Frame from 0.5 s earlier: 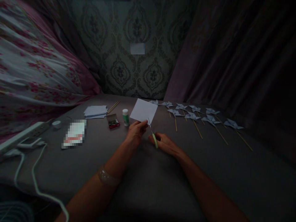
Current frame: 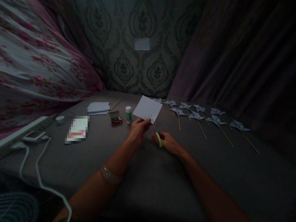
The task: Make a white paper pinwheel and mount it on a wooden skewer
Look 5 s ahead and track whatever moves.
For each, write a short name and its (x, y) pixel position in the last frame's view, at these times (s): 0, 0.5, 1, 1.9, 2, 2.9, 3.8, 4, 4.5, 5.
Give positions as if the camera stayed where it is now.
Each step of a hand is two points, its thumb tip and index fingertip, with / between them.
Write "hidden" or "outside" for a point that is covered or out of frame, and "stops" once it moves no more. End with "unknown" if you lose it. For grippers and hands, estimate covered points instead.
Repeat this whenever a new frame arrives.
white paper square: (148, 109) (147, 109) (147, 109) (146, 108) (147, 108) (150, 110) (149, 111) (145, 109) (152, 112) (158, 117)
green-handled scissors: (156, 132) (156, 132) (155, 131) (156, 131) (156, 131) (157, 130) (156, 131) (156, 133) (179, 122) (183, 120)
left hand: (152, 119)/(149, 119) (152, 120)/(149, 120) (151, 119)/(149, 119) (152, 119)/(149, 119) (152, 119)/(149, 119) (153, 120)/(150, 122) (148, 117)/(146, 118) (146, 115)/(143, 118) (151, 120)/(145, 121) (153, 122)/(151, 122)
right hand: (151, 136)/(156, 143) (151, 136)/(157, 143) (151, 136)/(157, 143) (150, 136)/(158, 143) (151, 136)/(158, 143) (151, 135)/(158, 142) (150, 137)/(156, 143) (151, 140)/(155, 144) (169, 122)/(170, 128) (172, 122)/(172, 125)

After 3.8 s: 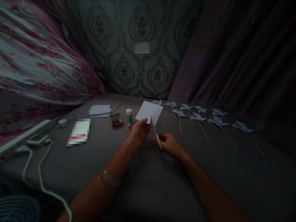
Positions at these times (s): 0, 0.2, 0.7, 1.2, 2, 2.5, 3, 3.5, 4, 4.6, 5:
white paper square: (149, 113) (146, 111) (152, 115) (158, 120) (162, 123) (162, 122) (163, 118) (163, 119) (152, 111) stops
green-handled scissors: (156, 133) (156, 136) (178, 124) (181, 121) (181, 121) (181, 122) (183, 121) (183, 120) (168, 126) (161, 133) (160, 133)
left hand: (148, 119)/(147, 120) (146, 117)/(144, 120) (152, 122)/(146, 124) (153, 124)/(151, 124) (157, 125)/(155, 124) (157, 123)/(155, 124) (163, 128)/(160, 127) (165, 131)/(161, 132) (155, 121)/(150, 123) stops
right hand: (151, 140)/(157, 145) (151, 142)/(156, 146) (170, 124)/(171, 130) (172, 124)/(173, 127) (172, 125)/(173, 126) (171, 125)/(172, 125) (173, 123)/(173, 125) (173, 123)/(173, 125) (161, 129)/(165, 135) (156, 137)/(160, 144) (155, 137)/(161, 144)

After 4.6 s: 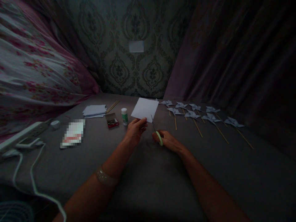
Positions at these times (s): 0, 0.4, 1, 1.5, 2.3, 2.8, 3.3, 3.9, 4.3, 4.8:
white paper square: (145, 109) (145, 109) (144, 109) (144, 109) (148, 109) (150, 110) stops

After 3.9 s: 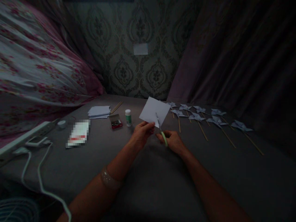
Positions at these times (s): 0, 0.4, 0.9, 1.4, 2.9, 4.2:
white paper square: (154, 112) (155, 112) (156, 113) (149, 110) (164, 128) (161, 117)
green-handled scissors: (160, 129) (161, 130) (161, 131) (169, 127) (182, 121) (178, 122)
left hand: (156, 123)/(153, 124) (154, 123)/(152, 124) (154, 123)/(151, 124) (152, 120)/(148, 124) (154, 132)/(156, 131) (161, 127)/(157, 127)
right hand: (155, 135)/(161, 141) (155, 135)/(161, 141) (155, 136)/(160, 141) (161, 128)/(163, 134) (174, 126)/(174, 128) (168, 125)/(171, 130)

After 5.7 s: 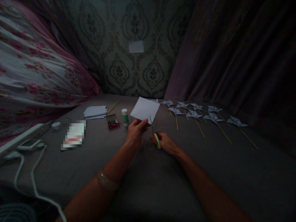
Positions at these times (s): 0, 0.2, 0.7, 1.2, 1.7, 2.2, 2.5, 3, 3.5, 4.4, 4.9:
green-handled scissors: (154, 133) (154, 132) (154, 133) (154, 132) (154, 131) (155, 130) (157, 130) (157, 130) (157, 129) (157, 129) (159, 130)
left hand: (150, 119)/(145, 122) (150, 120)/(145, 122) (149, 119)/(145, 122) (149, 119)/(145, 121) (149, 119)/(145, 121) (151, 121)/(148, 122) (154, 123)/(151, 124) (154, 122)/(151, 124) (154, 123)/(150, 125) (151, 121)/(148, 123) (149, 119)/(144, 122)
right hand: (148, 137)/(155, 144) (149, 137)/(154, 144) (148, 137)/(154, 144) (147, 137)/(154, 144) (148, 137)/(154, 143) (149, 135)/(155, 141) (150, 135)/(155, 139) (150, 134)/(155, 140) (150, 134)/(157, 140) (150, 133)/(157, 141) (151, 133)/(153, 135)

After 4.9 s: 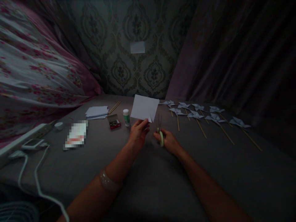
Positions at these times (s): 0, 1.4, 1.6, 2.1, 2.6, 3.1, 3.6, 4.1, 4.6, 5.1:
white paper square: (145, 108) (160, 121) (160, 123) (159, 123) (164, 116) (160, 117) (151, 112) (150, 116) stops
green-handled scissors: (160, 130) (179, 118) (178, 119) (177, 120) (183, 118) (179, 122) (166, 129) (161, 138) stops
left hand: (150, 119)/(146, 122) (151, 127)/(150, 125) (151, 127)/(151, 125) (150, 126)/(149, 124) (151, 119)/(147, 121) (162, 129)/(156, 130) (155, 123)/(149, 125) stops
right hand: (153, 134)/(154, 135) (172, 120)/(173, 125) (171, 122)/(172, 125) (168, 125)/(170, 125) (173, 121)/(173, 122) (170, 123)/(171, 126) (160, 130)/(160, 136) (155, 142)/(158, 150) (154, 142)/(159, 151) (154, 142)/(160, 152)

